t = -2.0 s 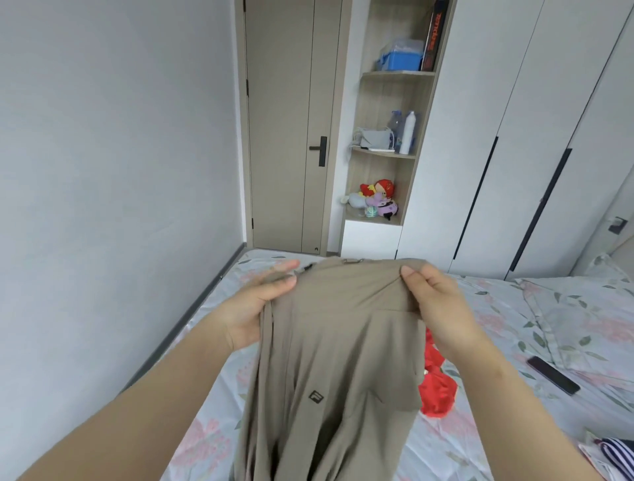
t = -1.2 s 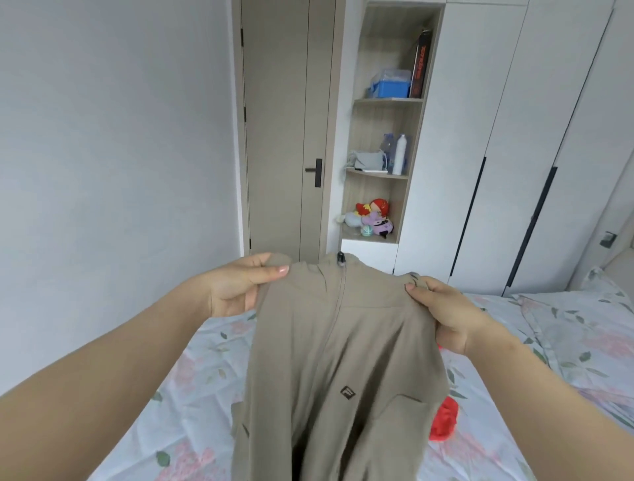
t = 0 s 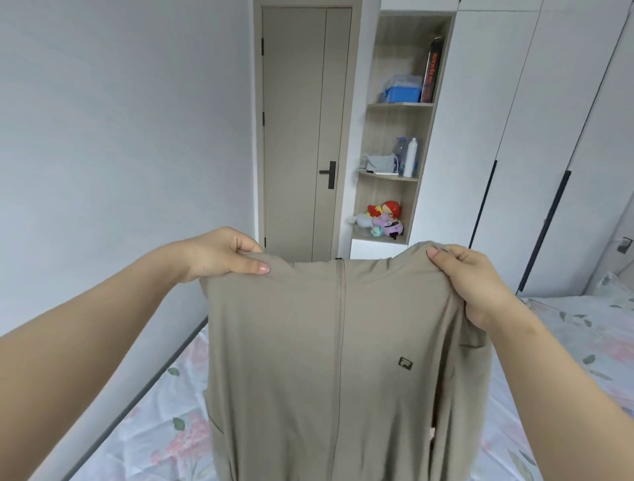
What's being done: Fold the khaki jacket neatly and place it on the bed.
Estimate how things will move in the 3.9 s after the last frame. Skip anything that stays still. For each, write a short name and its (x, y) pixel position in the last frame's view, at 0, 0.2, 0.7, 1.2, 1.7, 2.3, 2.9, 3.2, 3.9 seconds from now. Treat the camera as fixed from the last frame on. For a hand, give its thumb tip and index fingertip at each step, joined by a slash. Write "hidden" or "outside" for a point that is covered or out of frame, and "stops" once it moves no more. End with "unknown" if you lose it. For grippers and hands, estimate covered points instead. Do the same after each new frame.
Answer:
khaki hooded jacket: (342, 397) (324, 427) outside outside outside (346, 473) outside outside outside
left hand: (270, 272)/(270, 273) (255, 270)/(272, 267) (268, 303)/(284, 298) (302, 443)/(311, 439) (307, 459)/(288, 475) (317, 362)/(321, 369) (353, 457)/(350, 436) outside/(362, 470) (274, 469)/(276, 451)
right hand: (426, 246)/(423, 256) (427, 263)/(416, 266) (443, 319)/(440, 324) outside/(399, 477) outside (384, 397)/(380, 387) outside outside outside/(337, 473)

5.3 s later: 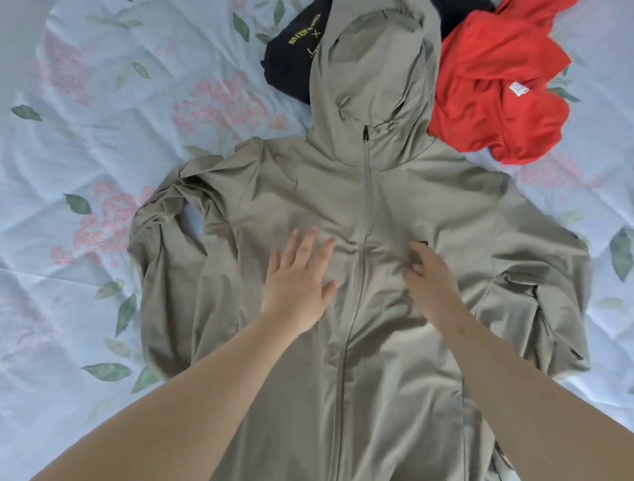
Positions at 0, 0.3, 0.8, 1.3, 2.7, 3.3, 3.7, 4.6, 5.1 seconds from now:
khaki hooded jacket: (357, 303) (361, 293) (390, 306) (367, 307) (369, 342) (386, 355) (374, 371) (363, 392) (379, 364)
left hand: (336, 273)/(328, 229) (429, 317)/(419, 278) (424, 333)/(411, 295) (423, 438)/(398, 391) outside outside outside outside outside
right hand: (407, 266)/(410, 238) (556, 335)/(590, 332) outside (445, 458)/(447, 450) outside outside outside outside outside

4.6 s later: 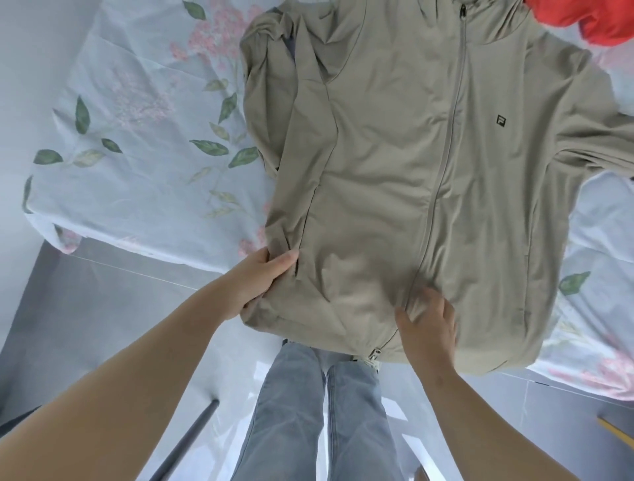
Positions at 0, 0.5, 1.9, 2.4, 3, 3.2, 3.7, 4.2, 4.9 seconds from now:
khaki hooded jacket: (431, 174) (441, 174) (436, 121) (437, 119) (451, 119) (458, 124) (447, 168) (443, 168) (444, 154)
left hand: (302, 251)/(302, 254) (354, 249)/(350, 260) (332, 115)/(351, 86) (343, 95)/(321, 85) (367, 112)/(354, 111) (377, 176)/(362, 176) (322, 357)/(326, 338) (400, 312)/(410, 274) (350, 201)/(348, 178)
right hand: (399, 309)/(424, 288) (493, 322)/(521, 333) (533, 143)/(536, 90) (550, 114)/(583, 107) (546, 147)/(550, 125) (513, 235)/(507, 223) (509, 408)/(501, 409) (526, 342)/(525, 342) (416, 232)/(424, 203)

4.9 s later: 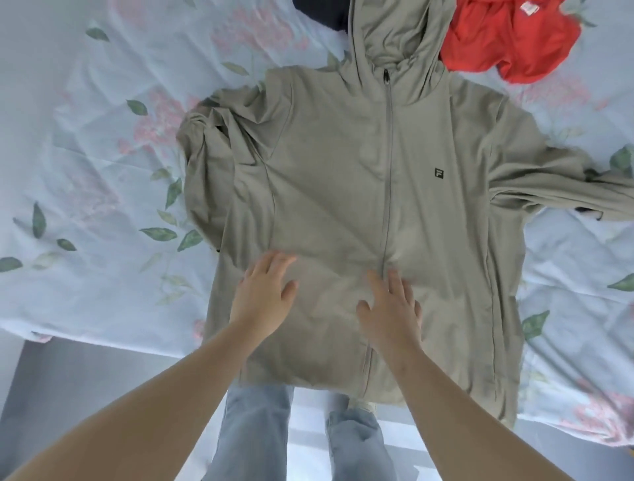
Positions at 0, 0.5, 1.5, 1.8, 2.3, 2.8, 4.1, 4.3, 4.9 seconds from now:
khaki hooded jacket: (379, 218) (357, 204) (330, 168) (313, 155) (316, 162) (346, 177) (388, 203) (389, 203) (384, 196)
left hand: (294, 276)/(292, 251) (197, 175)/(199, 187) (138, 153)/(136, 152) (71, 150)/(62, 115) (61, 116)/(75, 124) (290, 154)/(303, 121) (321, 148)/(322, 150) (355, 189)/(348, 202) (303, 94)/(284, 100)
right hand: (364, 298)/(371, 264) (279, 239)/(307, 209) (229, 181)/(242, 159) (228, 182)/(244, 160) (227, 188)/(244, 161) (376, 134)/(352, 136) (463, 192)/(467, 169) (527, 179)/(551, 164) (327, 142)/(336, 120)

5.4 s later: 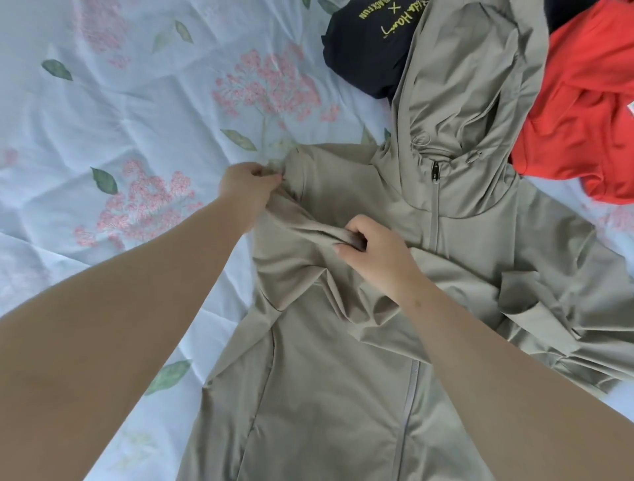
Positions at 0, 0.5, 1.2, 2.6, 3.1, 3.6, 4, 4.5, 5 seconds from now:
khaki hooded jacket: (411, 337) (415, 331) (416, 344) (416, 342) (419, 343) (428, 352) (406, 345) (427, 351) (503, 395)
left hand: (277, 168)/(271, 175) (254, 192)/(241, 163) (322, 269)/(312, 263) (473, 311)/(481, 262) (390, 330)/(395, 326) (412, 247)/(420, 264) (443, 292)/(433, 253) (528, 342)/(530, 297) (611, 344)/(587, 310)
right hand: (337, 245)/(347, 242) (399, 248)/(407, 228) (501, 326)/(518, 308) outside outside (561, 291)/(536, 304) (588, 375)/(592, 379) outside outside

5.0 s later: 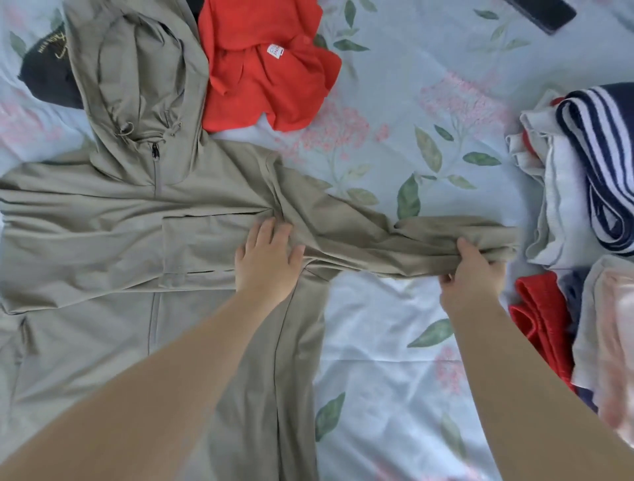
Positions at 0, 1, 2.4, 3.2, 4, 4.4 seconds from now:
khaki hooded jacket: (163, 307) (137, 308) (156, 297) (155, 306) (148, 301) (150, 301)
left hand: (297, 241)/(288, 222) (209, 188)/(211, 188) (237, 219)/(228, 215) (41, 266)/(37, 229) outside outside
right hand: (456, 233)/(475, 231) (362, 247)/(365, 235) (328, 190)/(338, 189) (188, 265)/(192, 227) (186, 267)/(206, 229) (190, 271)/(209, 234)

